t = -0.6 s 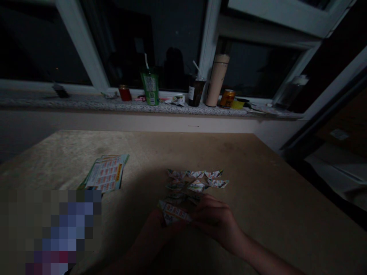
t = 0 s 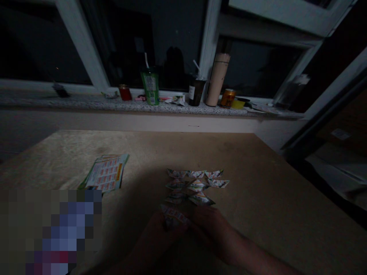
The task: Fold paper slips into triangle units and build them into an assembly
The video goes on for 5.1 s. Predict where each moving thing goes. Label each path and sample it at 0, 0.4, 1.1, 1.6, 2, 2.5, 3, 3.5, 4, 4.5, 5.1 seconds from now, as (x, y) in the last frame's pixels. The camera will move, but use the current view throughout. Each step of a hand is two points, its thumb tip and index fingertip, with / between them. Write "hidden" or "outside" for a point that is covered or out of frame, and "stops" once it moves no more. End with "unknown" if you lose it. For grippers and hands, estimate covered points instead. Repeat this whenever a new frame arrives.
folded printed paper slip: (173, 216) (173, 217) (173, 214) (174, 215) (174, 216) (175, 217) (178, 227) (183, 233) (181, 228) (177, 218) (175, 210)
left hand: (184, 223)/(181, 215) (187, 229)/(181, 217) (186, 224)/(184, 215) (188, 226)/(183, 215) (189, 227)/(184, 212) (191, 231)/(185, 214) (194, 249)/(195, 219) (189, 228)/(190, 238) (185, 233)/(192, 216) (185, 222)/(184, 223) (185, 210)/(172, 241)
right hand: (190, 225)/(195, 238) (190, 228)/(198, 243) (193, 226)/(193, 234) (191, 226)/(199, 235) (190, 230)/(194, 242) (188, 232)/(201, 244) (186, 231)/(198, 239) (187, 226)/(194, 228) (187, 218)/(191, 221) (191, 210)/(194, 223) (191, 212)/(192, 222)

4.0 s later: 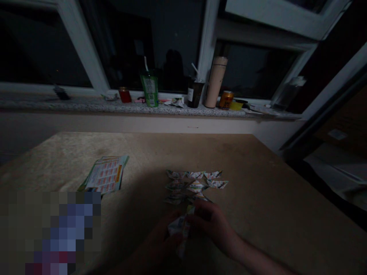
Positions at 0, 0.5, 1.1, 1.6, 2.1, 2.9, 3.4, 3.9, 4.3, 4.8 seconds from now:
folded printed paper slip: (181, 228) (176, 218) (174, 211) (176, 212) (177, 215) (177, 214) (175, 210) (175, 211) (172, 212) (173, 214)
left hand: (184, 233)/(191, 216) (184, 222)/(183, 224) (184, 211)/(171, 241) (183, 210)/(188, 230) (182, 215)/(192, 225) (186, 212)/(191, 220) (184, 210)/(188, 215) (181, 212)/(185, 211) (185, 220)/(186, 216) (186, 222)/(187, 212)
right hand: (186, 219)/(190, 221) (190, 211)/(193, 223) (190, 213)/(191, 222) (191, 211)/(186, 215) (189, 209)/(188, 218) (193, 212)/(189, 223) (192, 211)/(188, 212) (195, 218)/(188, 219) (199, 236)/(183, 238) (193, 223)/(191, 224)

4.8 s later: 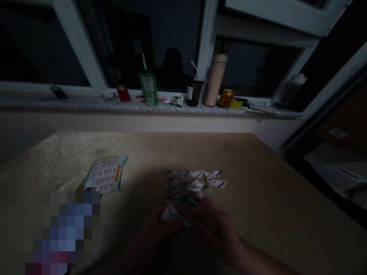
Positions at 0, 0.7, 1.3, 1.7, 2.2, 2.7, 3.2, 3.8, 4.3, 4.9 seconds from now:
folded printed paper slip: (172, 215) (178, 220) (179, 220) (180, 220) (178, 219) (184, 210) (184, 220) stops
left hand: (185, 222)/(186, 212) (186, 222)/(186, 229) (186, 222)/(186, 233) (185, 221)/(185, 233) (183, 218)/(184, 230) (183, 222)/(184, 203) (187, 231)/(188, 205) (191, 238)/(190, 209) (192, 237)/(193, 211) (179, 226)/(186, 204)
right hand: (193, 223)/(190, 225) (191, 222)/(194, 237) (194, 229)/(189, 239) (193, 228)/(190, 241) (190, 223)/(191, 239) (195, 216)/(200, 229) (192, 223)/(205, 231) (186, 242)/(184, 220) (188, 233)/(183, 212) (197, 226)/(183, 215)

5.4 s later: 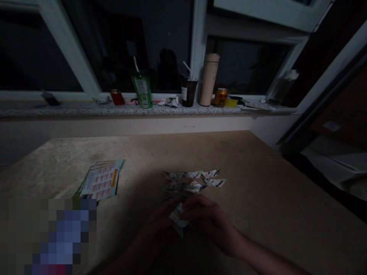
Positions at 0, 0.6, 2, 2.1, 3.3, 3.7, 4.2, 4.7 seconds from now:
folded printed paper slip: (179, 219) (179, 215) (182, 224) (182, 224) (187, 234) (190, 239) (187, 238) (191, 244)
left hand: (175, 219)/(181, 202) (179, 220)/(183, 221) (192, 234)/(190, 239) (192, 235)/(189, 239) (193, 237)/(189, 269) (195, 242)/(189, 261) (189, 234)/(190, 269) (192, 246)/(193, 258)
right hand: (192, 222)/(182, 220) (189, 224)/(178, 219) (184, 226)/(181, 241) (185, 225)/(181, 244) (185, 217)/(192, 236) (183, 221)/(193, 233) (182, 220)/(190, 233) (181, 224)/(192, 238)

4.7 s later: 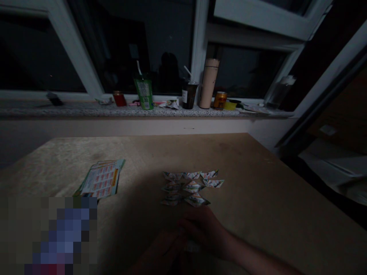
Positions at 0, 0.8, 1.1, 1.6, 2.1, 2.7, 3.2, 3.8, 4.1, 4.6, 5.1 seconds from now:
folded printed paper slip: (189, 242) (187, 230) (186, 224) (185, 231) (180, 222) (177, 216) (177, 225) (177, 220) stops
left hand: (190, 244)/(191, 256) (186, 234)/(186, 259) (184, 230)/(185, 253) (192, 242)/(186, 262) (187, 233)/(180, 257) (187, 225)/(177, 258) (168, 220)/(179, 235) (171, 211)/(175, 231) (174, 213)/(174, 231) (171, 216)/(173, 222) (173, 211)/(176, 223)
right hand: (179, 222)/(190, 236) (183, 213)/(193, 230) (188, 204)/(191, 223) (187, 216)/(196, 233) (184, 217)/(188, 235) (185, 216)/(186, 238) (184, 221)/(193, 238) (183, 222)/(187, 242) (182, 226)/(184, 241) (178, 238)/(176, 254) (179, 249)/(179, 215)

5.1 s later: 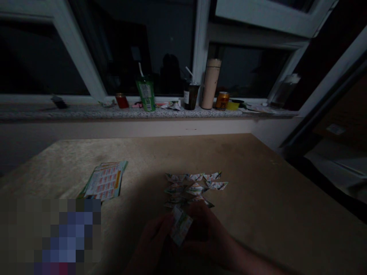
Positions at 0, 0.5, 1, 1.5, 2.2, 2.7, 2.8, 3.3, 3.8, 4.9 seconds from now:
folded printed paper slip: (181, 225) (180, 226) (181, 229) (181, 231) (184, 233) (183, 236) (183, 236) (182, 235) (181, 239) (184, 240)
left hand: (176, 214)/(179, 226) (174, 215)/(176, 219) (179, 218)/(181, 216) (178, 220)/(177, 216) (183, 221)/(187, 221) (185, 224)/(189, 227) (185, 223)/(189, 225) (190, 243)/(191, 233) (188, 233)/(187, 235) (187, 226)/(189, 237)
right hand: (183, 254)/(182, 218) (182, 250)/(177, 234) (181, 259)/(179, 240) (182, 256)/(180, 240) (183, 252)/(182, 226) (185, 240)/(194, 235) (186, 237)/(194, 234) (185, 232)/(196, 235) (186, 230)/(195, 237) (186, 227)/(195, 231)

